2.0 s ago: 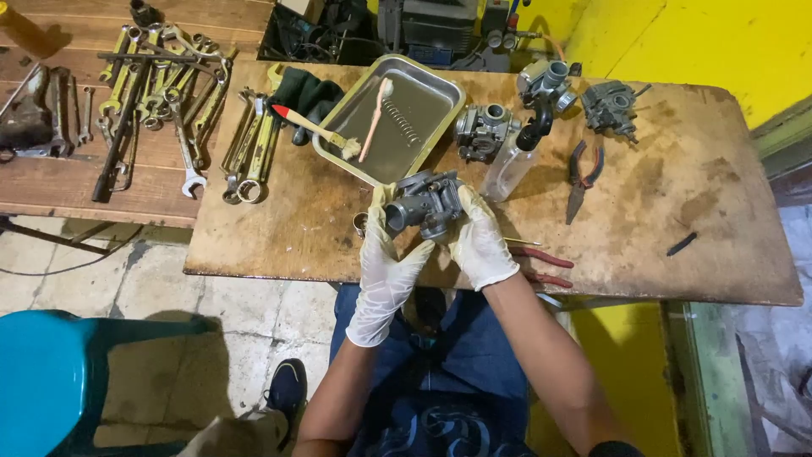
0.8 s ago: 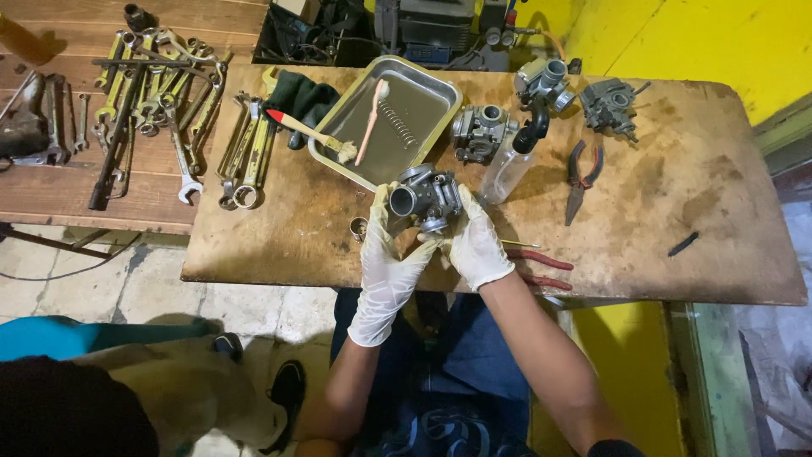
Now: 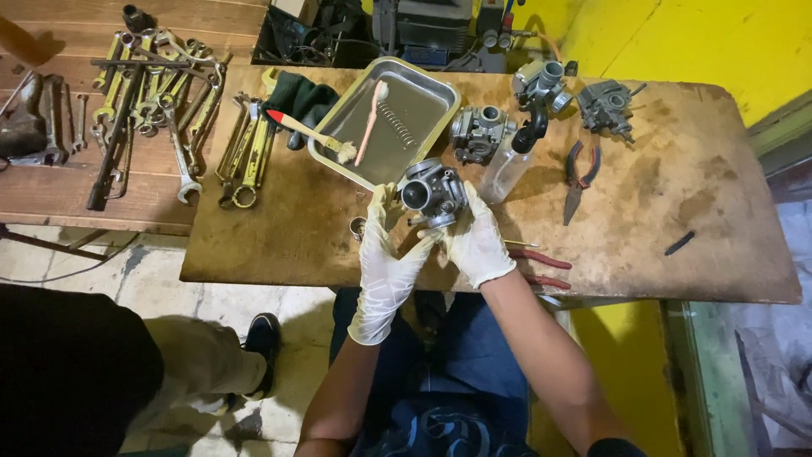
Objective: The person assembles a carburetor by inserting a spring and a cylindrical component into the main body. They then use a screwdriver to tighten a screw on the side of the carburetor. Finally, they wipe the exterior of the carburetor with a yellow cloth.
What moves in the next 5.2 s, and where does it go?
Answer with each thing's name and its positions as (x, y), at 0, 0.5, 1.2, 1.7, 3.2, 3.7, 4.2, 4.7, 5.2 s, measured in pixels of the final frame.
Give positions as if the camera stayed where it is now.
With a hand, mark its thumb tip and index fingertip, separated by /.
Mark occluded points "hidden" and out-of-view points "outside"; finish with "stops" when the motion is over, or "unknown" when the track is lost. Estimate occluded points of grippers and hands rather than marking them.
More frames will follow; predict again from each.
gray metal carburetor body: (433, 194) (426, 206) (434, 211) (441, 220) (305, 225) (275, 232) (278, 235) (284, 234) (304, 234)
shiny cylindrical throttle slide: (358, 227) (358, 227) (358, 227) (358, 227) (358, 227) (358, 227) (358, 227) (358, 228) (376, 232)
left hand: (435, 239)/(380, 187) (436, 235)/(388, 187) (440, 239)/(397, 195) (447, 244)/(399, 182) (346, 244)/(287, 220) (322, 253)/(247, 240) (323, 257)/(257, 236) (322, 256)/(268, 236) (338, 252)/(283, 228)
right hand: (463, 178)/(446, 180) (460, 184)/(447, 184) (463, 190)/(451, 188) (448, 196)/(433, 200) (488, 214)/(490, 194) (458, 225)/(456, 212) (385, 225)/(389, 215) (360, 244)/(352, 209) (375, 241)/(365, 219)

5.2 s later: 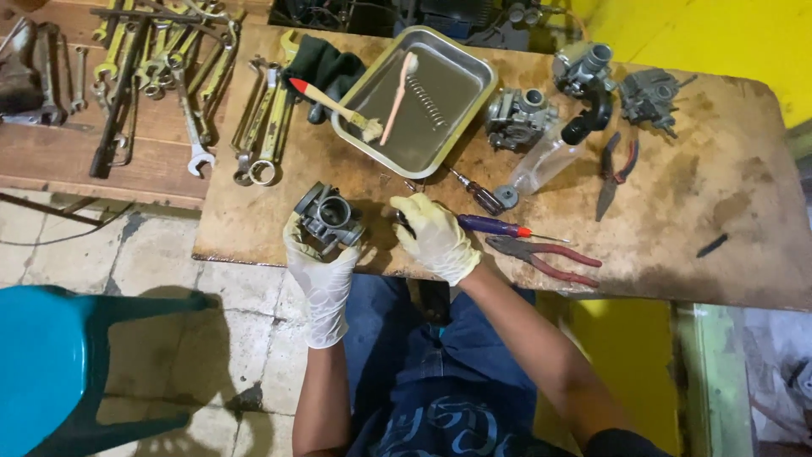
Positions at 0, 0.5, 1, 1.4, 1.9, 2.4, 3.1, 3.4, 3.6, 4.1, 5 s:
gray metal carburetor body: (329, 217) (336, 217) (345, 220) (351, 218) (350, 217) (351, 217) (348, 217) (349, 216) (349, 217) (352, 217) (359, 221)
metal coil spring: (426, 102) (426, 102) (417, 99) (419, 144) (406, 207) (385, 208) (382, 206) (383, 206) (385, 207) (386, 209) hidden
shiny cylindrical throttle slide: (402, 218) (396, 213) (396, 213) (396, 213) (396, 213) (404, 209) (416, 204) (422, 201) (430, 199) (416, 205) (403, 214)
right hand: (398, 227)/(390, 203) (423, 153)/(422, 135) (431, 133)/(430, 117) (454, 156)/(453, 141) (425, 213)/(425, 199) (406, 214)/(390, 178) (405, 216)/(396, 201) (430, 210)/(436, 206) (439, 208)/(442, 207) (425, 215)/(433, 211) (407, 225)/(415, 226)

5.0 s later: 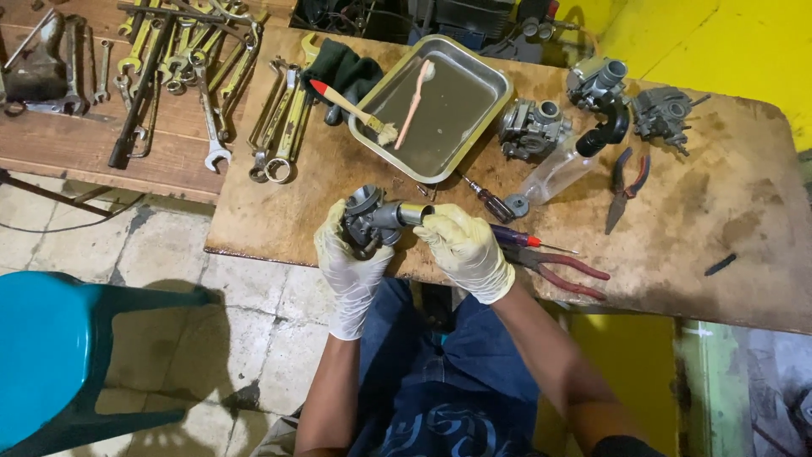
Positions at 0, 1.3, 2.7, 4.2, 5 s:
gray metal carburetor body: (370, 220) (377, 221) (404, 238) (438, 297) (451, 318)
metal coil spring: hidden hidden hidden (442, 295) (458, 316)
shiny cylindrical throttle slide: (416, 215) (413, 223) (449, 250) (506, 285) (506, 323)
left hand: (390, 236)/(334, 204) (393, 225)/(347, 204) (415, 247)/(373, 224) (467, 309)/(413, 265) (467, 348)/(438, 287)
right hand: (419, 225)/(427, 227) (413, 232)/(420, 241) (432, 257)/(453, 252) (496, 298)/(498, 307) (496, 339)/(509, 336)

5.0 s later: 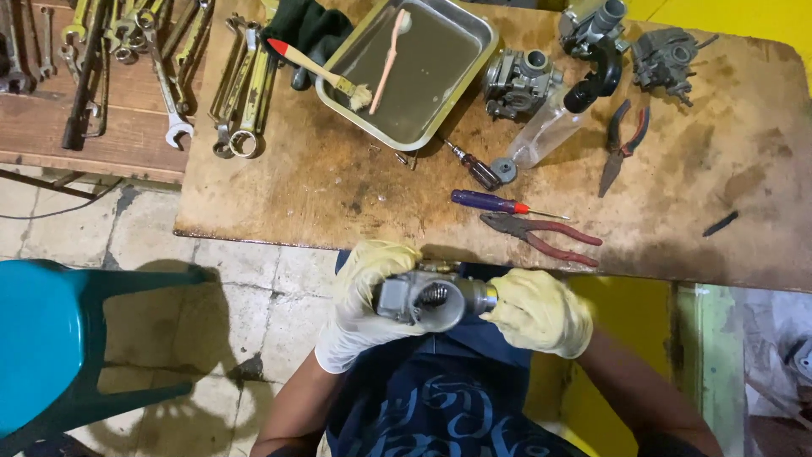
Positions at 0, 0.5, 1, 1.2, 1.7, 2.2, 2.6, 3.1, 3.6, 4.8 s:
gray metal carburetor body: (425, 297) (442, 311) (434, 309) (433, 305) (444, 307) (432, 298) (448, 309) (441, 303) (428, 286) (387, 246)
shiny cylindrical throttle slide: (488, 297) (490, 306) (491, 315) hidden hidden hidden hidden (447, 306) hidden hidden
left hand: (443, 327)/(410, 266) (430, 348)/(420, 278) (437, 352)/(426, 282) (435, 346)/(421, 277) (432, 346)/(432, 280) (449, 328)/(414, 268) (442, 335)/(434, 284) (445, 339)/(433, 275) (440, 317)/(405, 255) (388, 226)/(382, 209)
right hand: (478, 314)/(492, 309) (491, 303)/(493, 324) (483, 335)/(490, 344) (483, 324)/(493, 338) (489, 296)/(501, 329) (473, 324)/(467, 308) (488, 319)/(478, 328) (477, 337)/(466, 343) (470, 306)/(468, 316) (400, 260)/(400, 255)

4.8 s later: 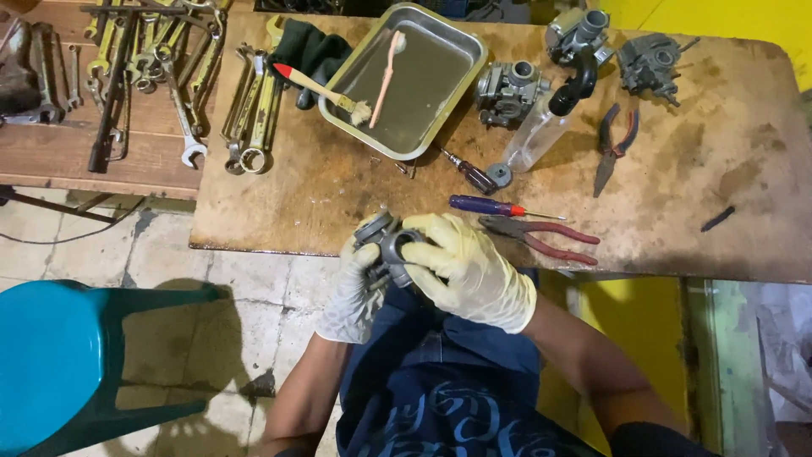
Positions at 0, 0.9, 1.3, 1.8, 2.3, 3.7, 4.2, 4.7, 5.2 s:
gray metal carburetor body: (388, 248) (391, 253) (400, 261) (396, 254) (392, 244) (422, 263) (427, 263) (404, 215) (389, 211)
left hand: (388, 228)/(383, 214) (420, 266)/(361, 225) (429, 271)/(370, 234) (428, 265)/(370, 232) (418, 249)/(365, 219) (438, 274)/(401, 234) (448, 288)/(410, 226) (423, 230)/(386, 185) (416, 216)/(347, 171)
right hand: (400, 259)/(399, 254) (437, 256)/(435, 254) (447, 259)/(444, 259) (448, 252)/(440, 255) (460, 268)/(447, 244) (488, 304)/(461, 271) (478, 296)/(472, 275) (437, 226)/(430, 220) (420, 215)/(402, 211)

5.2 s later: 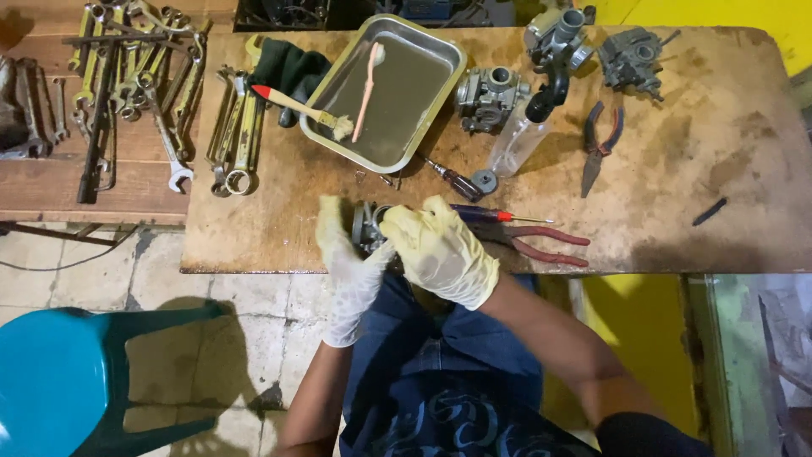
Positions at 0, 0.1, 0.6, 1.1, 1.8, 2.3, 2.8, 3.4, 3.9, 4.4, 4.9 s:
round gray carburetor cap: (485, 180) (485, 180) (485, 180) (485, 180) (475, 186) (468, 191) (393, 225) (376, 229) (380, 235) (395, 229) (405, 219)
left hand: (402, 229)/(329, 188) (394, 239)/(314, 193) (410, 236)/(385, 214) (404, 227)/(386, 227) (401, 221)/(387, 226) (408, 222)/(393, 232) (398, 226)/(384, 223) (410, 230)/(383, 205) (405, 224)/(389, 218) (418, 226)/(337, 173) (415, 227)/(338, 170)
right hand: (401, 231)/(383, 228) (400, 231)/(382, 231) (396, 244)/(385, 239) (391, 230)/(382, 232) (488, 195)/(467, 178) (461, 199)/(455, 170) (391, 231)/(388, 216) (378, 248)/(364, 216) (384, 252)/(359, 216) (397, 237)/(391, 214) (416, 238)/(418, 209)

